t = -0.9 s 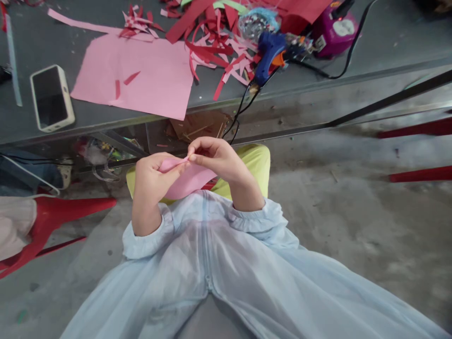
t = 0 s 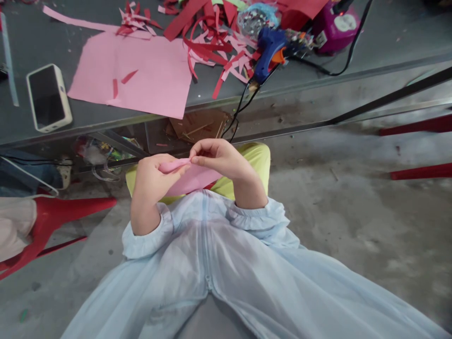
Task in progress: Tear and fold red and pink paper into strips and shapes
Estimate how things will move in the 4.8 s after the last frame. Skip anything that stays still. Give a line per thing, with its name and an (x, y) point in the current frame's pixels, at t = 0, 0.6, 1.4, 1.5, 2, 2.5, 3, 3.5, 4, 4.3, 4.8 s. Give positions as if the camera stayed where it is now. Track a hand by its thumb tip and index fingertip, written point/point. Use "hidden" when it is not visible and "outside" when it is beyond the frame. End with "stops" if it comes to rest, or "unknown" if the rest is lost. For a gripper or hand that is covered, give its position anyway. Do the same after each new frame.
folded pink paper sheet: (189, 177) (192, 173) (182, 137) (180, 136) (180, 144) (178, 139) (176, 137) (170, 135) (174, 126) (176, 127) (170, 124)
left hand: (187, 167)/(187, 168) (182, 161)/(180, 154) (186, 149)/(185, 147) (189, 150)/(185, 150) (191, 150)/(181, 156) (190, 146)/(183, 154) (188, 144)/(180, 154) (181, 143)/(173, 154) (189, 148)/(181, 149) (190, 149)/(182, 153) (188, 145)/(179, 152)
right hand: (189, 161)/(191, 162) (192, 163)/(194, 163) (190, 143)/(194, 146) (189, 146)/(194, 148) (189, 149)/(192, 151) (189, 144)/(193, 149) (188, 147)/(193, 150) (187, 150)/(191, 152) (189, 144)/(193, 147) (189, 147)/(193, 148) (188, 148)/(192, 150)

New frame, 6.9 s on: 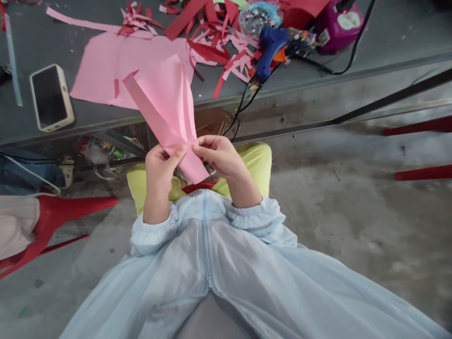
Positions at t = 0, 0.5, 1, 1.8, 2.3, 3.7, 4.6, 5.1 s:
folded pink paper sheet: (168, 113) (167, 110) (168, 107) (165, 104) (162, 97) (152, 86) (136, 93) (135, 99)
narrow pink paper strip: hidden hidden hidden hidden hidden (195, 116) (192, 78) outside
left hand: (189, 147)/(181, 150) (189, 146)/(182, 150) (196, 153)/(186, 151) (196, 155)/(185, 151) (195, 152)/(183, 152) (190, 150)/(181, 153) (175, 151)/(167, 147) (169, 153)/(162, 150)
right hand: (190, 148)/(194, 150) (192, 143)/(195, 146) (191, 147)/(195, 149) (193, 150)/(195, 151) (193, 148)/(196, 149) (192, 151)/(197, 154) (202, 116)/(204, 115) (223, 37)/(225, 38)

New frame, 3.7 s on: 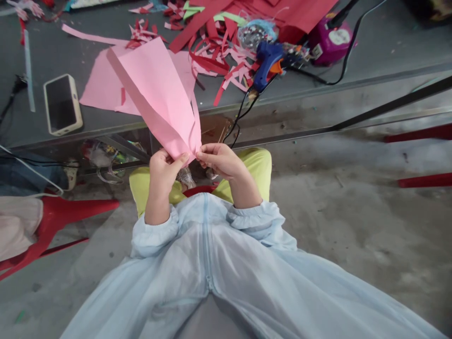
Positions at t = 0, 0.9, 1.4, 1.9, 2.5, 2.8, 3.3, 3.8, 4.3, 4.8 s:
folded pink paper sheet: (157, 94) (142, 100) (141, 106) (132, 106) (141, 108) (147, 108) (145, 110) (169, 127) (198, 127) (140, 7)
narrow pink paper strip: (197, 122) (196, 91) (200, 9) outside (211, 29) (218, 49) stops
left hand: (191, 154)/(183, 157) (177, 154)/(170, 151) (172, 157)/(165, 154) (162, 157)/(157, 155) (167, 155)/(162, 152) (172, 156)/(167, 152) (175, 164)/(166, 158) (191, 185)/(181, 173) (181, 181)/(180, 178) (110, 68)/(86, 43)
right hand: (193, 155)/(198, 158) (203, 122)/(206, 121) (223, 51)/(225, 52) outside (231, 51)/(225, 51) (230, 76)/(226, 77) (231, 96)/(228, 95) (209, 137)/(188, 121) (205, 140)/(201, 150) outside/(165, 25)

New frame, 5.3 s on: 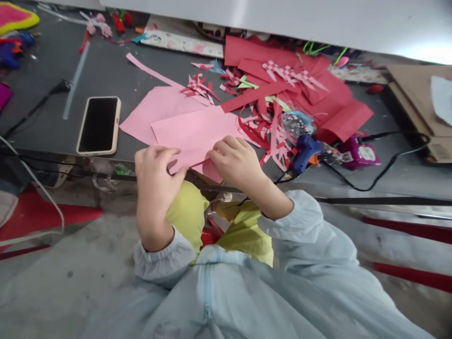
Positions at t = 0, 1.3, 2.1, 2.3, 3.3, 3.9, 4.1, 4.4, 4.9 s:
left hand: (181, 166)/(180, 152) (182, 168)/(182, 168) (180, 163)/(178, 168) (179, 165)/(177, 169) (176, 162)/(170, 161) (170, 167)/(169, 164) (170, 166)/(168, 164) (171, 166)/(169, 163) (171, 173)/(180, 164)
right hand: (213, 154)/(212, 160) (200, 160)/(199, 161) (190, 157)/(195, 163) (188, 159)/(195, 163) (186, 160)/(193, 162) (185, 160)/(194, 162) (185, 159)/(194, 161) (184, 158)/(192, 161) (182, 155)/(188, 159)

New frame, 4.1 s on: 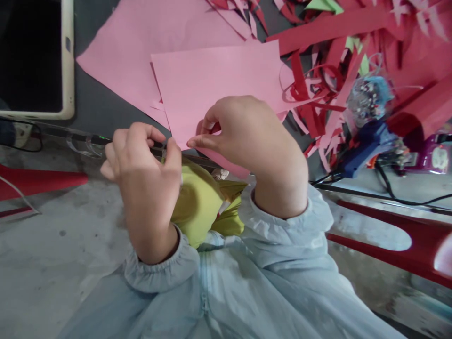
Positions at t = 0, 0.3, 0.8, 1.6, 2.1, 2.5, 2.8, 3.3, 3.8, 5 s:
left hand: (167, 147)/(163, 143) (168, 147)/(165, 143) (169, 166)/(184, 148) (178, 166)/(184, 151) (182, 166)/(186, 148) (187, 172)/(188, 150) (194, 177)/(188, 140) (192, 178)/(184, 148) (196, 178)/(190, 147) (201, 178)/(194, 145)
right hand: (190, 136)/(202, 140) (189, 136)/(199, 140) (186, 130)/(193, 136) (191, 133)/(196, 141) (189, 136)/(196, 138) (203, 134)/(212, 139) (210, 134)/(217, 141) (210, 136)/(219, 143) (203, 133)/(209, 142) (220, 134)/(226, 143)

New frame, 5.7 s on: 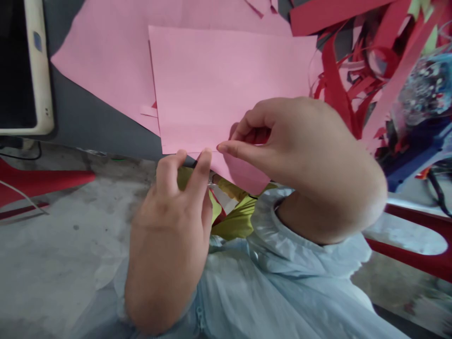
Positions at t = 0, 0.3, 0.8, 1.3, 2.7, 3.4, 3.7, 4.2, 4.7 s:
left hand: (196, 193)/(209, 154) (208, 197)/(212, 156) (215, 190)/(209, 153) (213, 189)/(210, 152) (223, 188)/(226, 149) (233, 187)/(222, 150) (233, 185)/(224, 149) (226, 187)/(237, 153) (237, 187)/(239, 152)
right hand: (226, 144)/(235, 152) (226, 144)/(235, 153) (224, 146)/(238, 153) (243, 141)/(250, 147) (244, 139)/(249, 147) (250, 142)/(254, 149) (255, 140)/(259, 149) (252, 141)/(265, 150) (267, 140)/(273, 151)

